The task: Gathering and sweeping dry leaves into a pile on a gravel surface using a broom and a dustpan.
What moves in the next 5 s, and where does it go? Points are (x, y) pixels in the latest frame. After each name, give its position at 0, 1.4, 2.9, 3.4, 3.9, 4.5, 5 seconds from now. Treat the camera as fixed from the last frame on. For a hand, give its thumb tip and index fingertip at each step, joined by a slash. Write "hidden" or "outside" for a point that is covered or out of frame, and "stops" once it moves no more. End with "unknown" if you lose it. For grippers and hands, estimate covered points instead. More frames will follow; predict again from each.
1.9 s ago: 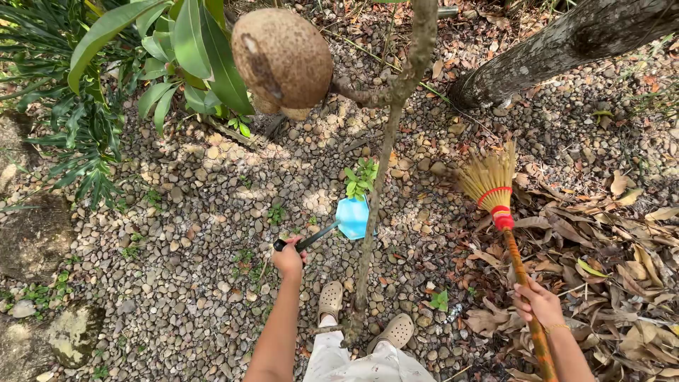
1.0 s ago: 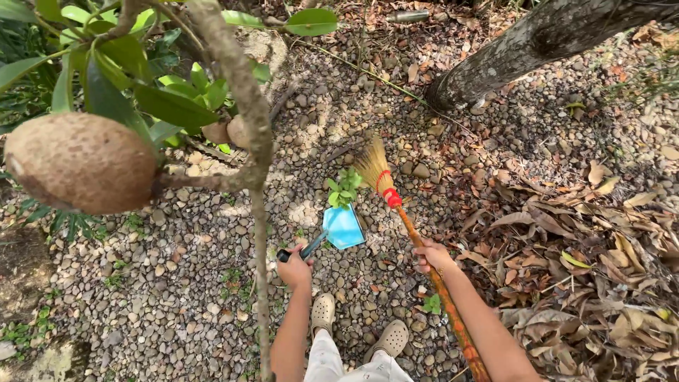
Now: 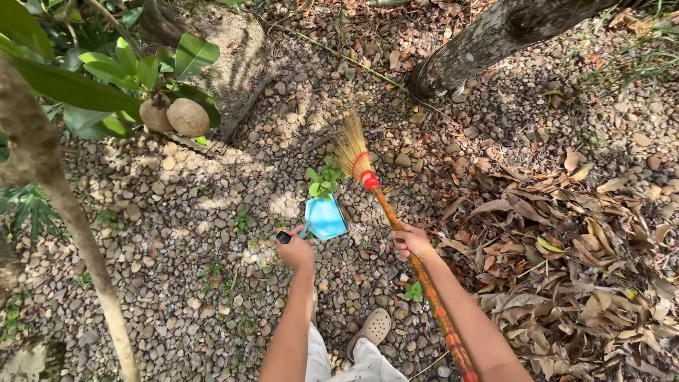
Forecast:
straw broom with orange handle: (370, 183) (461, 191) (431, 224) (455, 260) (433, 208) (503, 162) (551, 181)
blue long-handled dustpan: (324, 218) (335, 204) (341, 203) (333, 198) (335, 192) (342, 185) (384, 181)
left hand: (293, 230)/(295, 232) (321, 217)/(321, 218) (348, 212)/(335, 209) (350, 193)/(343, 188) (364, 208)/(357, 204) (328, 198)/(326, 197) (352, 176)/(350, 172)
right hand: (394, 233)/(391, 221) (478, 243)/(478, 250) (455, 314)/(453, 289) (467, 343)/(465, 329) (449, 301)/(449, 278) (519, 210)/(520, 218) (589, 263)/(582, 256)

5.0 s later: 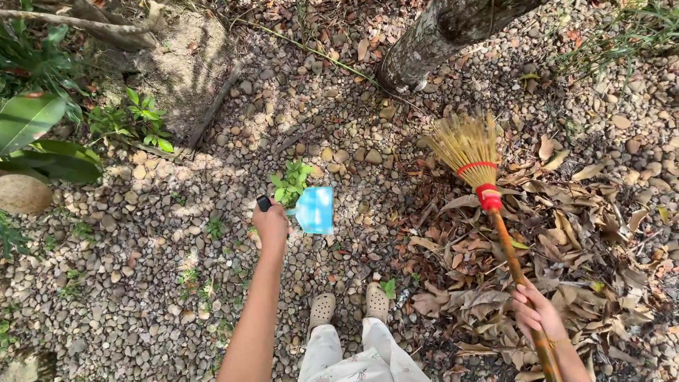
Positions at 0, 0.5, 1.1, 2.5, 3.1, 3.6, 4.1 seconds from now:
straw broom with orange handle: (490, 199) (451, 159) (444, 196) (399, 209) (387, 204) (377, 200) (418, 161)
blue long-handled dustpan: (314, 210) (347, 204) (344, 202) (344, 205) (315, 222) (316, 219) (319, 216)
left hand: (279, 207)/(276, 204) (305, 213)/(305, 216) (324, 210)/(324, 208) (333, 221)/(332, 221) (296, 239)/(292, 239) (308, 229)/(307, 228) (309, 228)/(307, 227)
right hand: (523, 287)/(518, 279) (470, 207)/(473, 211) (484, 284)/(477, 270) (446, 292)/(440, 271) unknown

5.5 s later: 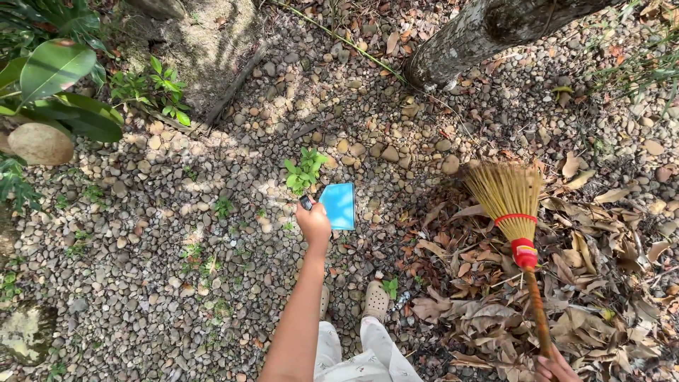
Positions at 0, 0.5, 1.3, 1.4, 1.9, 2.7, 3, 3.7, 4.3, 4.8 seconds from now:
straw broom with orange handle: (524, 254) (431, 201) (519, 247) (509, 227) (490, 231) (462, 242) (504, 259) (367, 161) (505, 252) (420, 247)
left hand: (319, 206)/(315, 204) (323, 210)/(322, 208) (321, 210)/(319, 210) (323, 209)/(320, 208) (307, 216)/(306, 217) (308, 205)/(307, 206) (303, 209)/(303, 208) (310, 216)/(308, 216) (307, 209)/(306, 208) (306, 223)/(305, 224)
right hand: (542, 360)/(541, 337) (464, 290)/(458, 272) (540, 359)/(540, 334) (528, 337)/(528, 312) (503, 309)/(501, 297) (482, 328)/(480, 312) (522, 369)/(523, 345) (390, 214)/(388, 207) (520, 348)/(518, 330) (458, 339)/(455, 320)

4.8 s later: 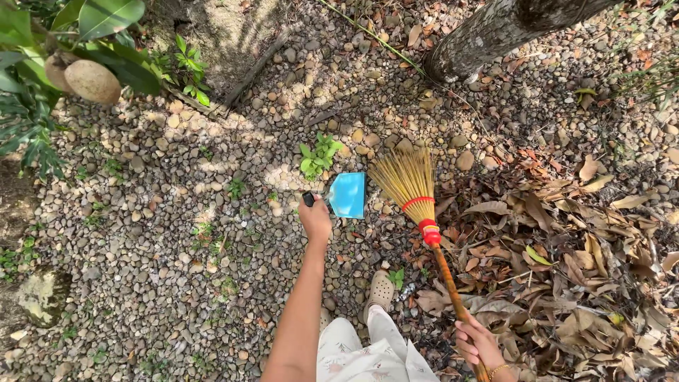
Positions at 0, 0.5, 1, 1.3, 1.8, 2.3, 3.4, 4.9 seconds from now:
straw broom with orange handle: (430, 233) (482, 278) (339, 318) (390, 336) (444, 337) (430, 325) (466, 345) (412, 294)
blue long-handled dustpan: (347, 195) (305, 239) (220, 322) (213, 334) (267, 307) (292, 302) (293, 304) (276, 307)
left hand: (320, 200)/(319, 200) (223, 289)/(217, 286) outside outside (206, 344)/(197, 340) (249, 310)/(242, 307) (254, 308)/(251, 309) (268, 320)/(266, 324)
right hand: (461, 324)/(460, 307) outside/(499, 365) outside outside outside outside outside outside/(441, 375)

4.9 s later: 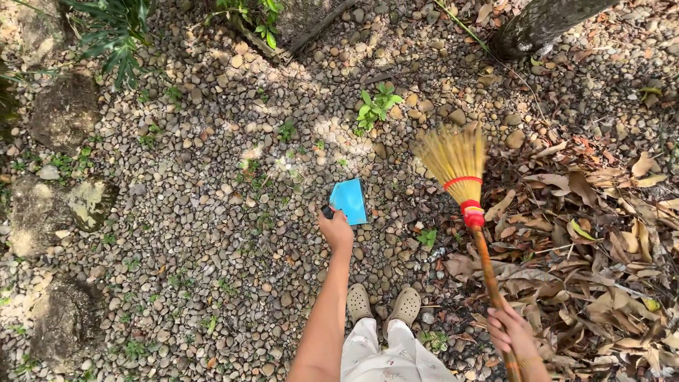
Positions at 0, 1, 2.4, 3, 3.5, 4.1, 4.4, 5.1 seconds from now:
straw broom with orange handle: (473, 215) (474, 184) (436, 104) (471, 146) (422, 105) (512, 148) (434, 105) (535, 159)
blue long-handled dustpan: (348, 201) (340, 187) (352, 172) (344, 161) (355, 158) (361, 161) (363, 160) (366, 159)
left hand: (338, 211)/(336, 214) (329, 197)/(326, 196) (344, 157)/(339, 155) (304, 130)/(301, 130) (328, 134)/(324, 134) (338, 141)/(335, 141) stops
right hand: (491, 311)/(492, 292) (506, 270)/(502, 251) (456, 173)/(457, 156) (469, 205)/(470, 203) (435, 172)/(439, 157) (520, 235)/(527, 216) (451, 175)/(455, 158) (540, 246)/(547, 230)

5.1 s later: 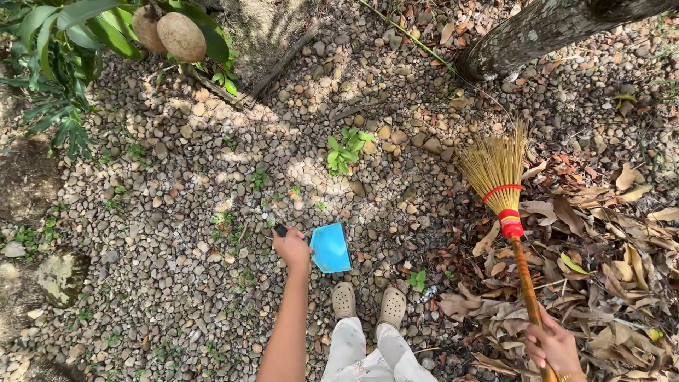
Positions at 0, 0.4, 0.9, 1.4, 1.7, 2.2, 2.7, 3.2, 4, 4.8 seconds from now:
straw broom with orange handle: (510, 224) (412, 188) (503, 231) (420, 190) (449, 232) (498, 245) (433, 185) (557, 263) (488, 257) (440, 169)
blue long-handled dustpan: (329, 248) (331, 249) (334, 248) (342, 250) (337, 249) (336, 249) (338, 248) (341, 249) (349, 258) (355, 253)
left hand: (297, 232)/(290, 230) (306, 233)/(300, 232) (310, 228)/(304, 227) (321, 224)/(318, 226) (313, 223)/(307, 223) (318, 224)/(311, 224) (319, 222)/(313, 223) (320, 220)/(315, 218) (336, 210)/(329, 208) (345, 223)/(329, 219)
right hand: (526, 329)/(533, 304) (437, 271)/(438, 248) (522, 328)/(525, 305) (442, 277)/(447, 250) (470, 322)/(474, 296) (529, 371)/(523, 346) (449, 257)/(453, 238) (556, 378)/(567, 352) (501, 357)/(499, 342) (454, 242)/(454, 223)

